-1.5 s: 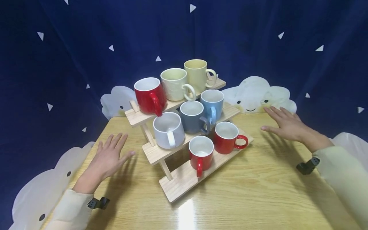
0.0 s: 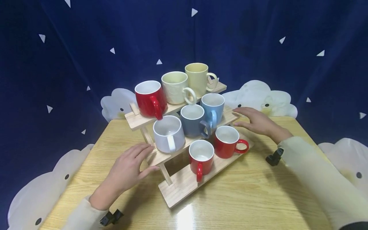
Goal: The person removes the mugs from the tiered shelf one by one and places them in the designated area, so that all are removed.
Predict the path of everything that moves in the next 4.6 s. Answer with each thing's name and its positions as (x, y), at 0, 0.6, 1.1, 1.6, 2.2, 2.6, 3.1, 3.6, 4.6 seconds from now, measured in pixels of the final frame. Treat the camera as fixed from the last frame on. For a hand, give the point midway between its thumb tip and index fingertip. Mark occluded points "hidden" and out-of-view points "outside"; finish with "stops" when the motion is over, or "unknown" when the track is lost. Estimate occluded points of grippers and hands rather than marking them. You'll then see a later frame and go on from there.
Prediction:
wooden tiered shelf: (190, 141) (190, 140) (188, 141) (181, 137) (177, 132) (177, 130) stops
left hand: (158, 157) (158, 158) (155, 156) (142, 148) (135, 138) (136, 132) (136, 131) (135, 132) (149, 155)
right hand: (235, 118) (231, 119) (230, 119) (225, 122) (222, 123) stops

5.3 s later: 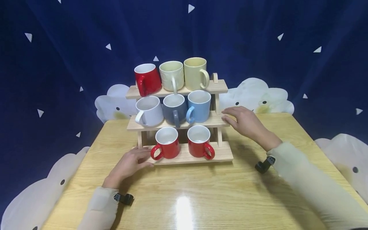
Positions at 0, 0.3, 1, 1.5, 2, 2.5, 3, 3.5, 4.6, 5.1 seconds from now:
yellow mug: (195, 73) (195, 73) (195, 73) (195, 73) (196, 74) (196, 74) (198, 74) (207, 74) (239, 75) (247, 86)
right hand: (224, 115) (224, 107) (215, 86) (210, 78) (207, 77) (206, 77) (211, 76) (221, 75) (256, 80) (265, 91)

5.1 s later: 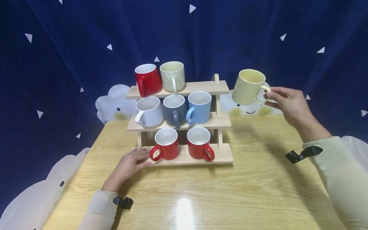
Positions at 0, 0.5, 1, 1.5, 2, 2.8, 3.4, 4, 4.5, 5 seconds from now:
yellow mug: (248, 88) (247, 100) (242, 111) (237, 117) (235, 121) (234, 123) (234, 123) (234, 123) (234, 123) hidden
right hand: (266, 92) (261, 104) (257, 115) (250, 121) (247, 125) (251, 120) (248, 112) (232, 104) (212, 97) (194, 90)

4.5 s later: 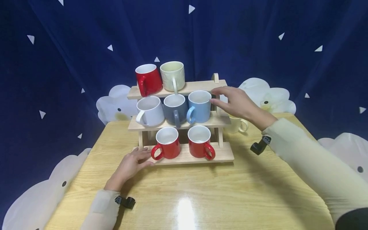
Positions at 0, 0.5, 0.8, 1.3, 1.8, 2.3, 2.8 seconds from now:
right hand: (212, 96) (194, 89) (185, 87) (176, 83) (176, 81) (184, 78) (191, 77)

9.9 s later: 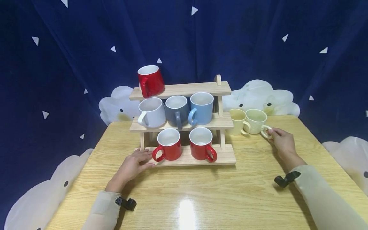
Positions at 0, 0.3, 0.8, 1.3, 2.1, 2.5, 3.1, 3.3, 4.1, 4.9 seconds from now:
right hand: (271, 129) (269, 128) (270, 128) (271, 122) (251, 112) (237, 104) (215, 94) (206, 92) (177, 91) (149, 89)

